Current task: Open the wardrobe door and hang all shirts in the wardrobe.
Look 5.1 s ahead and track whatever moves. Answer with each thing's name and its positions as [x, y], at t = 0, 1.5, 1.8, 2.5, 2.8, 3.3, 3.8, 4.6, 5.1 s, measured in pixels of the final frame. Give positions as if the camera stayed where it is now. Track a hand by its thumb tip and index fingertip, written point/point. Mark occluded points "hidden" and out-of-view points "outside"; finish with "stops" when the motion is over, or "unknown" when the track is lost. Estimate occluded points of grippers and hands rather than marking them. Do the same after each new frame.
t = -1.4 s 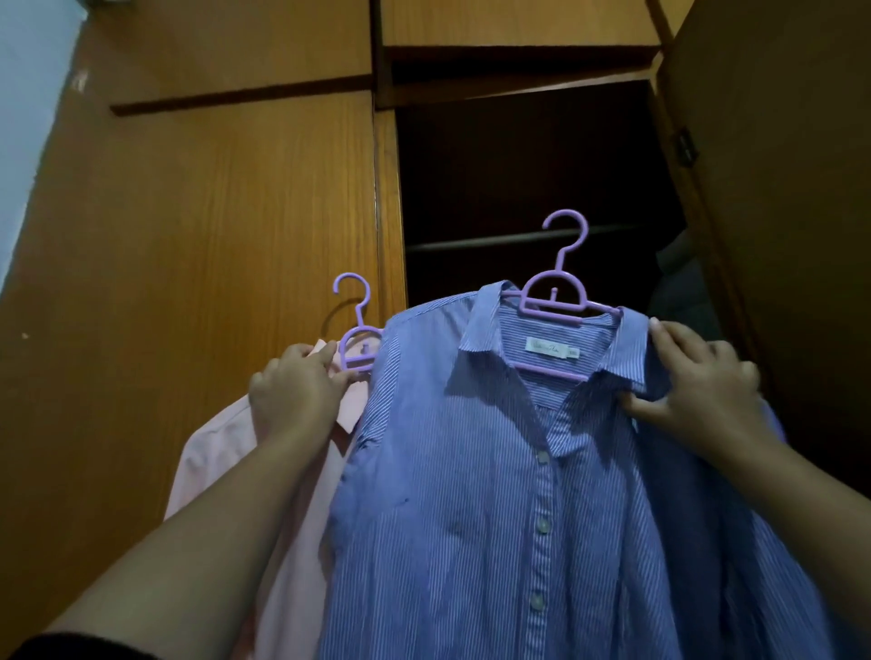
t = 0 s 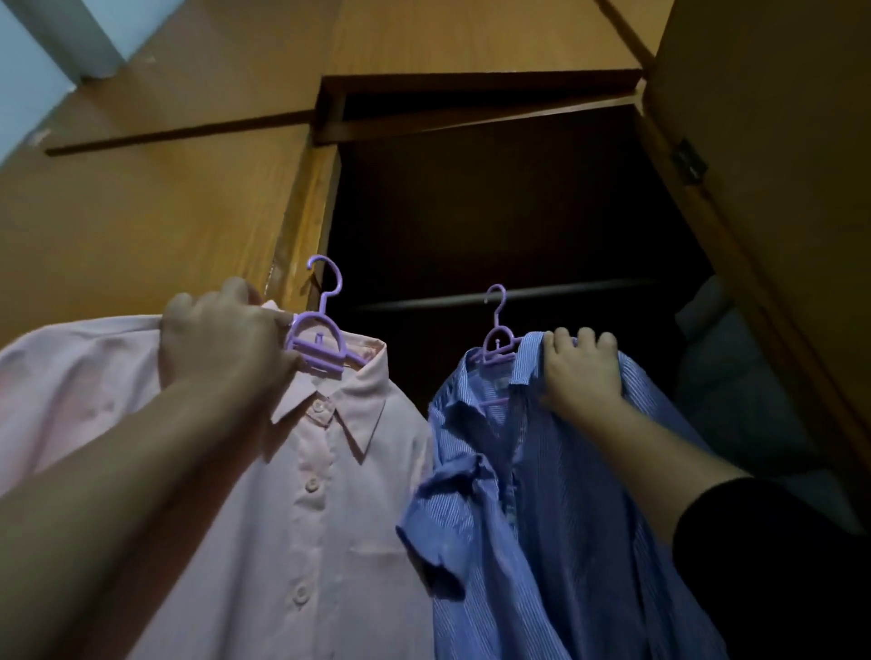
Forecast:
blue striped shirt on hanger: [544, 504] hidden [575, 480] [510, 303] stops
pink shirt on hanger: [279, 497] hidden [337, 501] [357, 553] [415, 568] [494, 542] [455, 511] [494, 454] [523, 464]

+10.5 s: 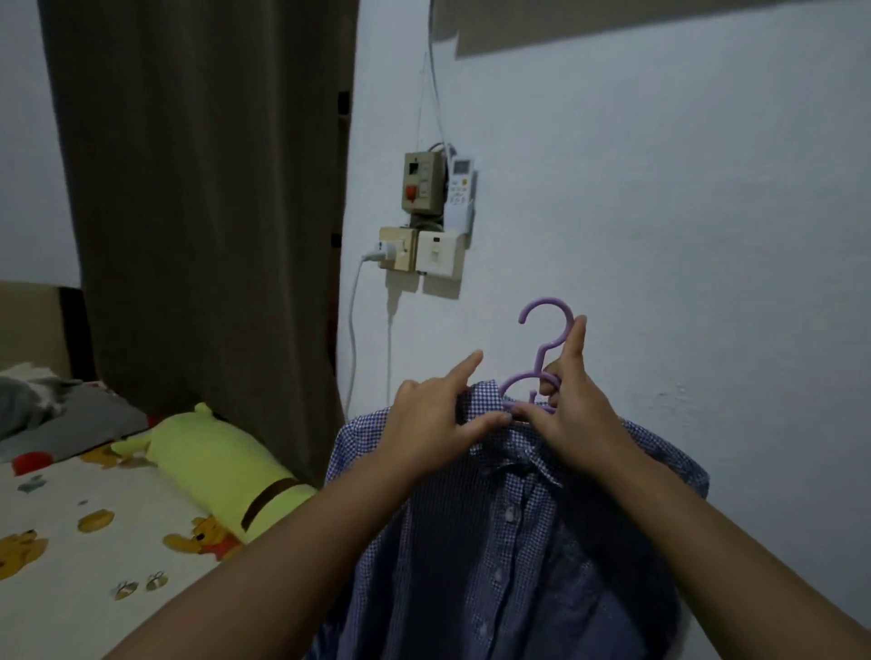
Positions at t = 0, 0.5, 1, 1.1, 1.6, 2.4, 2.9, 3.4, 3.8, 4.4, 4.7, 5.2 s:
blue checked shirt on hanger: [510, 538] [620, 597] outside outside [392, 639] [365, 649] [349, 647] [344, 623] [337, 579] [401, 554] [535, 576] outside
white shirt with pink-trimmed collar on hanger: hidden hidden outside outside outside outside [228, 537] [120, 467] [211, 462] [354, 389] [498, 363] [679, 428]
left hand: [510, 406]/[477, 335] [605, 402]/[579, 334] [525, 503]/[508, 446] [476, 498]/[462, 455] [328, 537]/[290, 538] [290, 589]/[242, 626] [275, 591]/[214, 624] [200, 530]/[205, 532] [259, 461]/[237, 434] [408, 416]/[366, 340] [562, 386]/[490, 271] outside
right hand: [506, 398]/[587, 309] [646, 394]/[728, 273] [578, 496]/[581, 401] [541, 501]/[536, 410] [391, 527]/[381, 460] [352, 534]/[339, 472] [328, 538]/[304, 484] [328, 510]/[310, 449] [346, 433]/[344, 366] [431, 372]/[453, 281] [577, 355]/[631, 238] outside

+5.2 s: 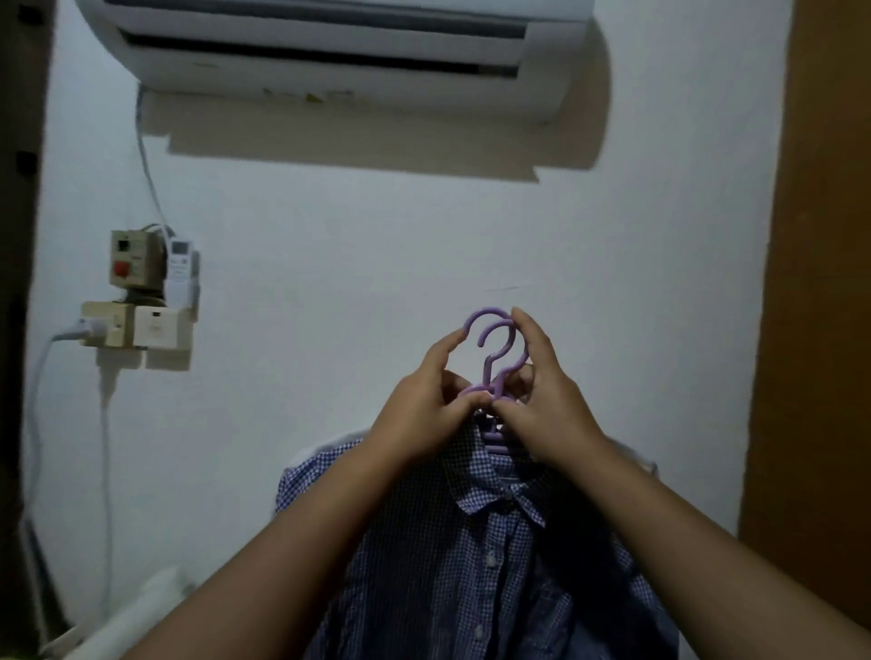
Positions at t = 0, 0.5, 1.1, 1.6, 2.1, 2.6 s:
blue checked shirt on hanger: [483, 558] outside outside outside hidden hidden
white shirt with pink-trimmed collar on hanger: [333, 444] [601, 426] outside outside outside outside
left hand: [491, 390]/[468, 325] outside/[808, 281] outside outside outside outside
right hand: [482, 392]/[509, 304] outside outside unknown

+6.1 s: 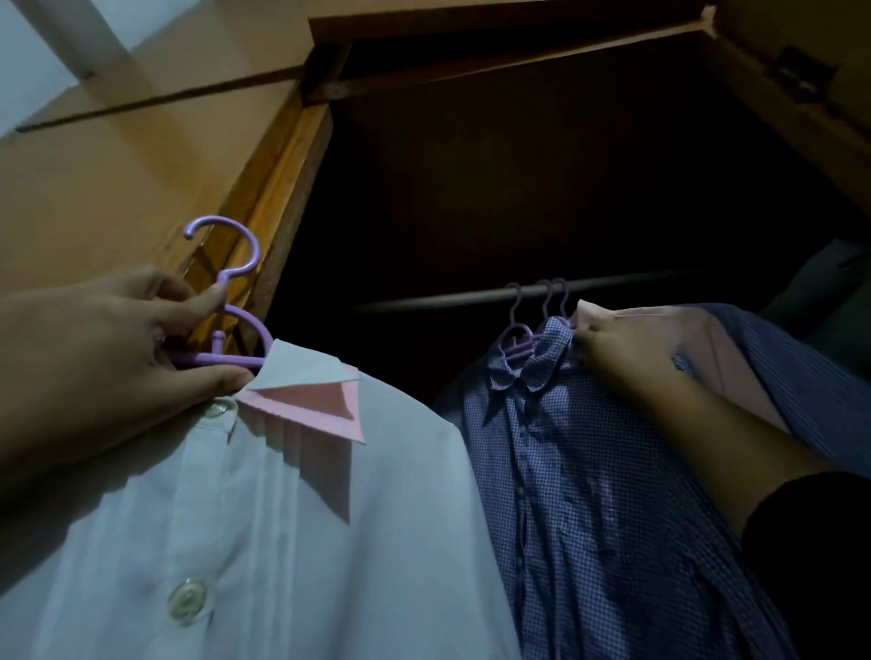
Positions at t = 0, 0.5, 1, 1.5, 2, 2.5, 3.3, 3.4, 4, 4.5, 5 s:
white shirt with pink-trimmed collar on hanger: hidden hidden [184, 552] [84, 658] hidden outside outside outside outside outside [407, 648]

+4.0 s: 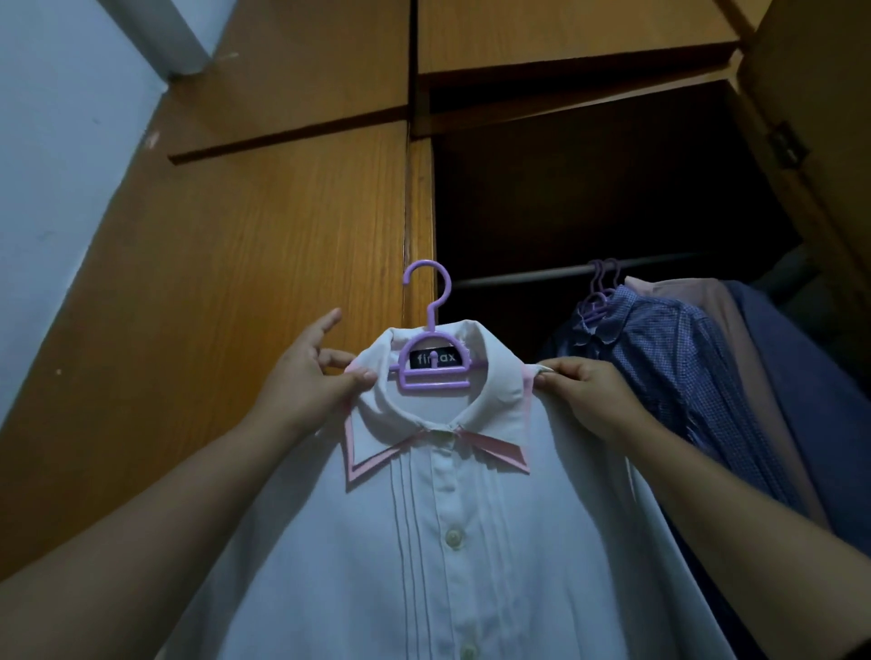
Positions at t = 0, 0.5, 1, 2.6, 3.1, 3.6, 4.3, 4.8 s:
white shirt with pink-trimmed collar on hanger: [449, 524] [464, 523] [544, 491] [584, 426] [596, 427] [619, 442] [656, 497] [656, 497]
left hand: [376, 370]/[339, 303] [386, 367]/[343, 309] [405, 364]/[385, 329] unknown
right hand: [533, 374]/[524, 370] [552, 450]/[571, 354] [641, 407]/[682, 340] [603, 352]/[631, 322] [618, 330]/[638, 296] [615, 344]/[638, 300] [479, 420]/[505, 372] outside/[160, 648]

